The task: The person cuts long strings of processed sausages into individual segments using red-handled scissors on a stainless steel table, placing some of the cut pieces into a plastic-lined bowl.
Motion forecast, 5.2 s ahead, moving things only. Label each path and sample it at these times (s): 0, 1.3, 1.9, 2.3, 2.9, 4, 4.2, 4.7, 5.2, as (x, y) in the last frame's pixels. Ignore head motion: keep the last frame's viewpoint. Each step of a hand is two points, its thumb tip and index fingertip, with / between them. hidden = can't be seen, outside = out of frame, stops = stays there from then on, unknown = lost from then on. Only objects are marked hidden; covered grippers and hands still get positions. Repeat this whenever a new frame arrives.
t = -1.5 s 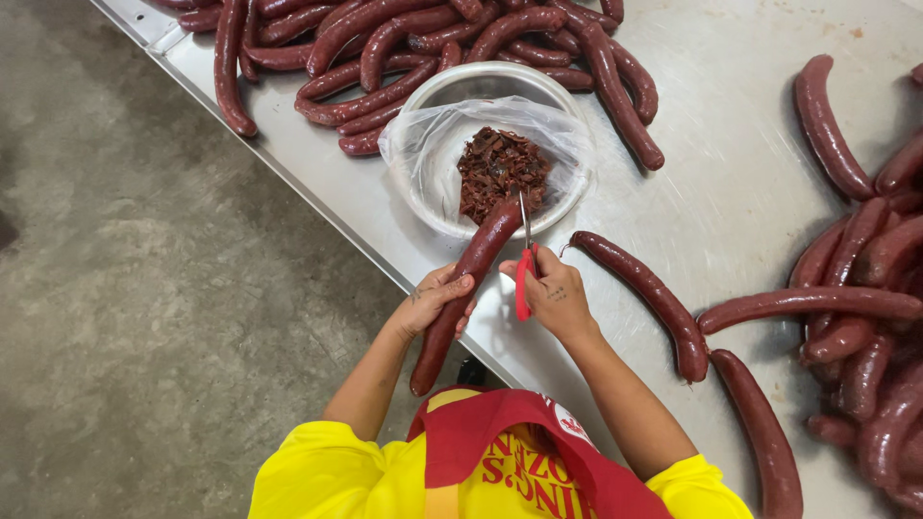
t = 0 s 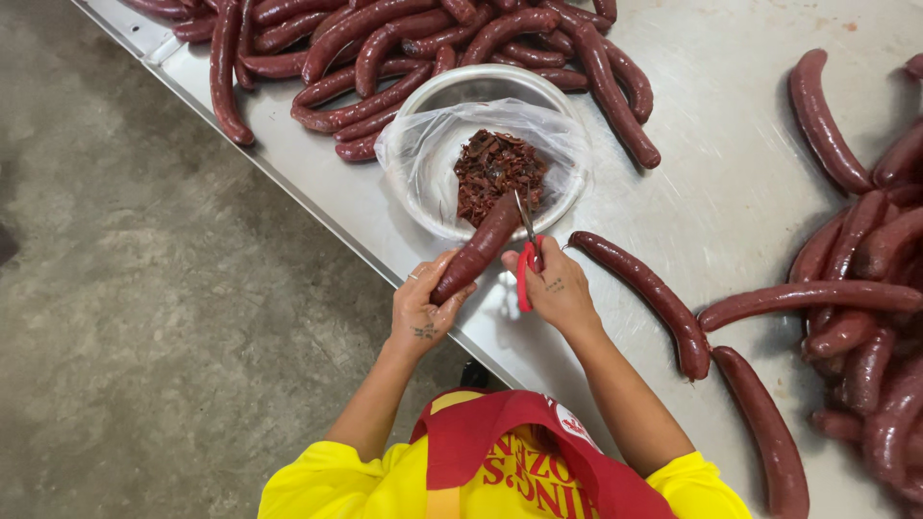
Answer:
red-handled scissors: (529, 252) (538, 240) (540, 236) (544, 236) (530, 230) (855, 437) (805, 409) (611, 301) (511, 255)
dark red sausage: (476, 252) (424, 195) (419, 209) (422, 208) (425, 212) hidden hidden hidden hidden
dark red sausage: (652, 291) (652, 291) (652, 291) (652, 291) (652, 291) (652, 291) (652, 297) (504, 257) (437, 284)
left hand: (472, 284)/(451, 249) (424, 202)/(437, 192) (424, 213)/(432, 208) (426, 211)/(436, 206) (435, 226)/(437, 206) (678, 341)/(725, 315) (618, 295)/(644, 273) (518, 278)/(507, 243) (448, 286)/(446, 259)
right hand: (505, 256)/(527, 253) (523, 260)/(537, 258) (519, 274)/(555, 226) (524, 255)/(559, 237) (521, 239)/(542, 238) (848, 433)/(804, 413) (790, 405)/(757, 391) (594, 302)/(589, 309) (490, 267)/(507, 270)

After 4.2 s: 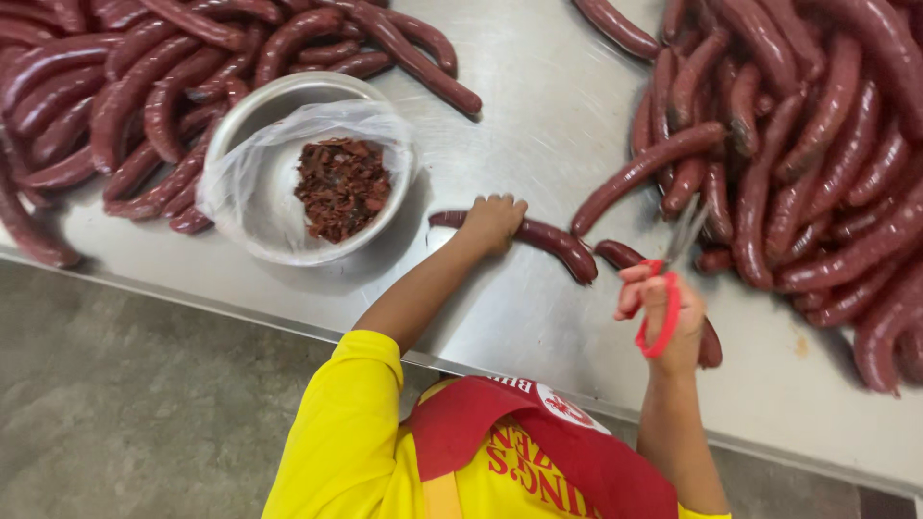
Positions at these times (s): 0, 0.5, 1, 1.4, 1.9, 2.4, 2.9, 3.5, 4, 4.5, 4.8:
red-handled scissors: (666, 277) (483, 252) (369, 250) (373, 259) (381, 255) (386, 249) (386, 254) (399, 248) (393, 250) (686, 293) (813, 362)
dark red sausage: (525, 231) (349, 258) (291, 314) (296, 323) (294, 322) (95, 266) (132, 211) (126, 169) hidden hidden hidden
dark red sausage: (678, 296) (678, 296) (678, 296) (678, 296) (678, 296) (678, 296) (678, 296) (678, 296) (678, 296) (678, 296) (700, 318)
left hand: (506, 239)/(521, 210) (391, 267)/(370, 238) (324, 306)/(318, 279) (321, 314)/(333, 296) (330, 315)/(333, 293) (151, 233)/(168, 232) (218, 201)/(198, 190) (186, 146)/(146, 136) (136, 19)/(106, 6) (618, 217)/(633, 206) (690, 340)/(712, 317)
right hand: (652, 280)/(630, 277) (467, 260)/(470, 267) (352, 270)/(375, 265) (353, 274)/(380, 272) (361, 269)/(390, 279) (379, 260)/(382, 272) (371, 275)/(399, 274) (382, 251)/(399, 277) (394, 259)/(389, 274) (700, 303)/(640, 296) (842, 388)/(761, 347)

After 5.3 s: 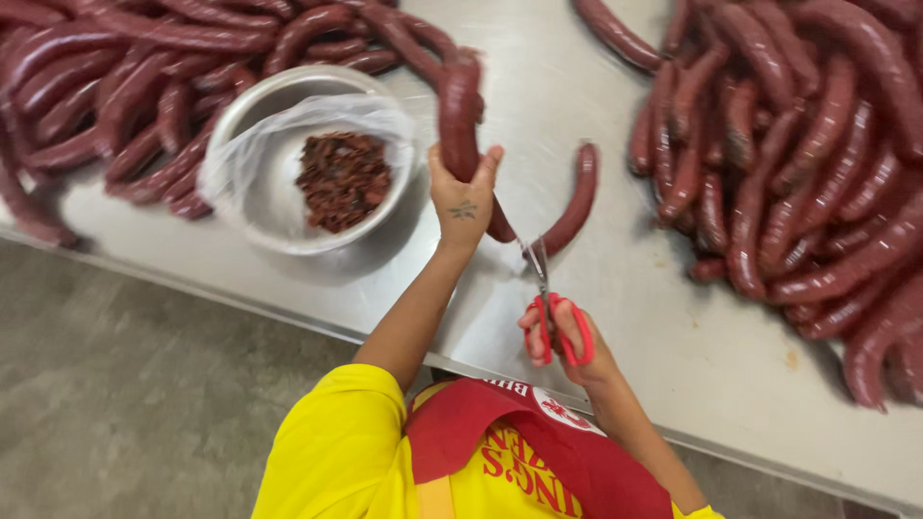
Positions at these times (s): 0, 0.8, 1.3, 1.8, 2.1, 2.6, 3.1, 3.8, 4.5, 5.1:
red-handled scissors: (549, 303) (441, 261) (358, 251) (346, 250) (374, 243) (543, 251) (476, 273) (366, 245) stops
dark red sausage: (464, 151) (313, 219) (324, 297) (310, 294) (162, 57) (147, 35) stops
dark red sausage: (577, 206) (486, 225) (486, 225) (486, 225) (486, 225) (505, 227) (280, 152) (126, 256) (277, 299) (268, 301)
left hand: (503, 157)/(474, 147) (323, 215)/(290, 205) (322, 286)/(313, 258) (297, 273)/(299, 258) (89, 77)/(85, 49) (518, 241)/(523, 209) (346, 148)/(318, 142) (202, 215)/(158, 210) (301, 268)/(298, 243) (291, 267)/(294, 248)
right hand: (571, 301)/(529, 320) (429, 261)/(429, 283) (337, 273)/(364, 263) (326, 258)/(350, 270) (356, 247)/(372, 264) (549, 249)/(512, 257) (469, 269)/(457, 285) (347, 248)/(372, 277) (333, 260)/(360, 268) (341, 255)/(367, 274)

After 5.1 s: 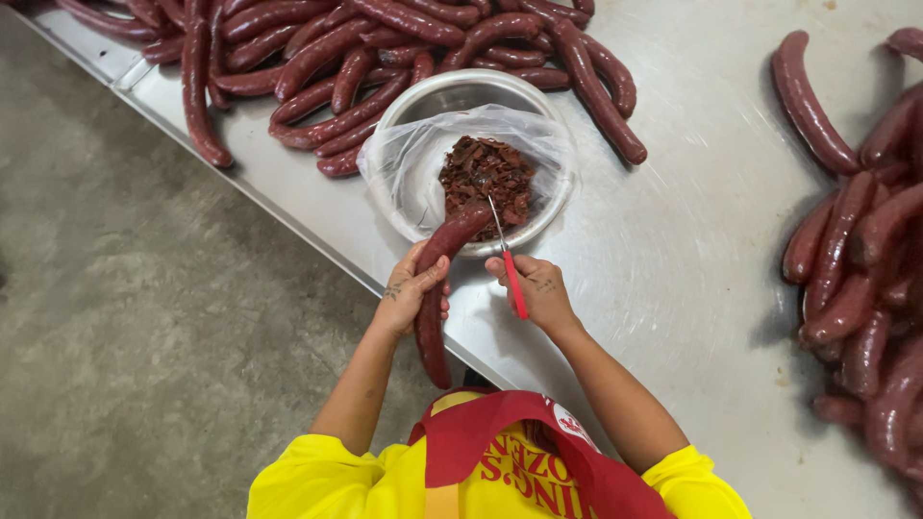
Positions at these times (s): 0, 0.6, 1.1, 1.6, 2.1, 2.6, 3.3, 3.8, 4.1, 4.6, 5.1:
red-handled scissors: (508, 261) (535, 276) (566, 307) (775, 424) (851, 448) (875, 473) (689, 402) (601, 316) (590, 301) stops
dark red sausage: (430, 285) (404, 236) hidden hidden hidden hidden hidden hidden hidden hidden hidden
dark red sausage: (806, 241) (806, 241) (806, 241) (806, 241) (818, 220) (775, 240) (591, 325) (521, 339) (514, 339) (515, 343) (418, 233)
dark red sausage: hidden hidden hidden hidden (804, 286) (804, 286) (773, 203) (694, 226) (663, 237) stops
left hand: (446, 259)/(443, 239) (419, 201)/(413, 196) outside (802, 187)/(803, 166) (818, 241)/(772, 206) (783, 234)/(758, 218) (616, 321)/(596, 305) (544, 331)/(528, 313) (538, 331)/(522, 313) (541, 340)/(529, 319) (450, 224)/(426, 212)
right hand: (492, 262)/(502, 286) (529, 269)/(523, 300) (565, 316)/(543, 319) (776, 439)/(727, 419) (860, 465)/(806, 451) (877, 488)/(824, 463) (681, 407)/(658, 404) (617, 295)/(580, 328) (593, 289)/(575, 321) (580, 288)/(570, 321) (578, 309)/(567, 304)

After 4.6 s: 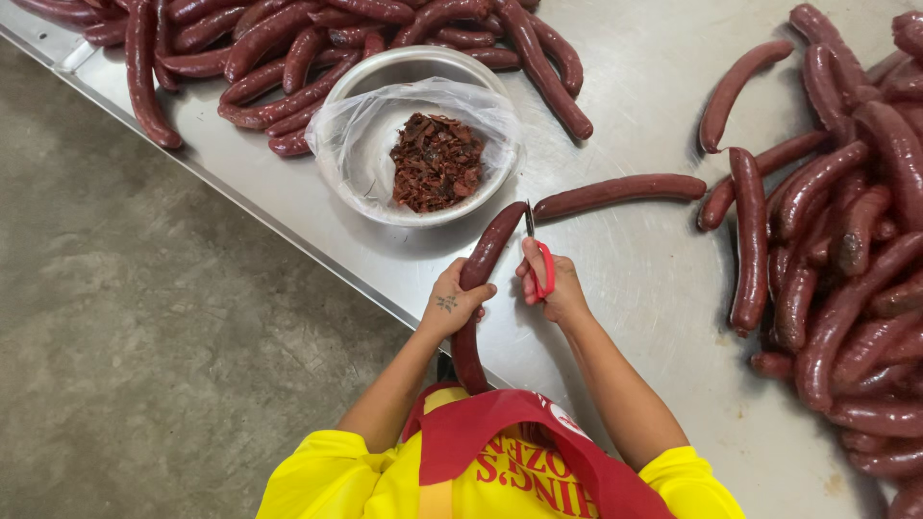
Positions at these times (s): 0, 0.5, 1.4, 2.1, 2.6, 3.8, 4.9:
red-handled scissors: (535, 251) (534, 251) (444, 232) (430, 232) (500, 260) (517, 257) (461, 224)
dark red sausage: (470, 293) (366, 170) (262, 157) (246, 124) hidden hidden hidden
dark red sausage: (617, 190) (617, 190) (617, 190) (617, 190) (617, 190) (356, 110) (388, 248)
left hand: (495, 289)/(484, 272) (399, 165)/(378, 158) (278, 135)/(262, 137) (250, 100)/(245, 109) outside (388, 88)/(349, 89) (398, 242)/(398, 238)
right hand: (530, 238)/(523, 273) (527, 257)/(520, 256) (426, 235)/(436, 250) (413, 230)/(417, 257) (489, 257)/(480, 285) (513, 256)/(501, 275) (447, 226)/(451, 244)

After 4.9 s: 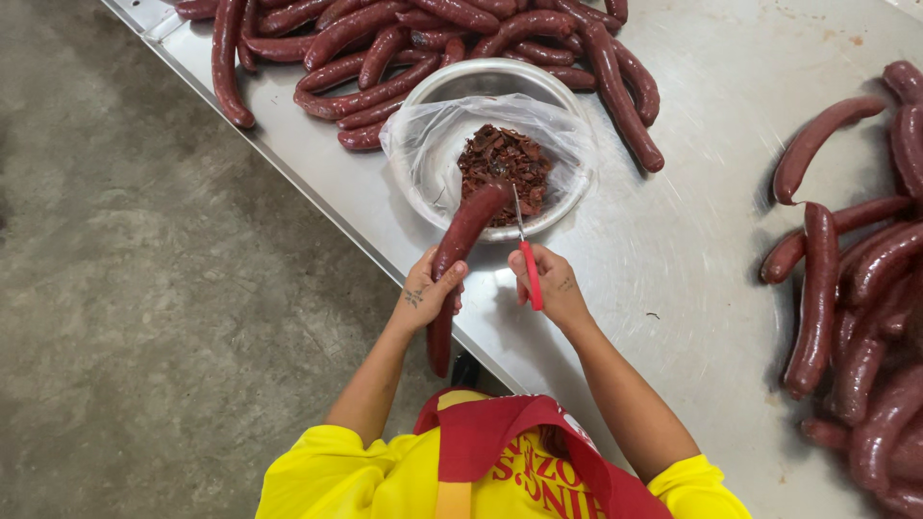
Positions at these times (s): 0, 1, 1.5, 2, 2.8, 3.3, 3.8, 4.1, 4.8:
red-handled scissors: (526, 252) (531, 262) (634, 328) (741, 471) (651, 414) (575, 378) (548, 332) (510, 282) (500, 280)
dark red sausage: (450, 267) (404, 197) hidden hidden hidden hidden hidden hidden hidden
dark red sausage: (819, 298) (819, 298) (819, 298) (811, 306) (715, 256) (559, 334) (445, 279) (414, 299) (402, 257)
curved dark red sausage: (813, 137) (813, 137) (813, 137) (813, 137) (746, 225) (673, 289) (642, 274) stops
left hand: (461, 262)/(458, 256) (419, 175)/(411, 168) (589, 8)/outside (784, 334)/(794, 333) (684, 258)/(672, 254) (538, 328)/(525, 309) (451, 241)/(450, 231) (436, 261)/(445, 249) (435, 271)/(429, 234)
right hand: (513, 253)/(511, 270) (518, 263)/(514, 282) (633, 329)/(604, 339) (750, 475)/(703, 458) (663, 413)/(623, 421) (595, 368)/(557, 392) (547, 330)/(528, 354) (498, 294)/(495, 301) (485, 282)/(489, 305)

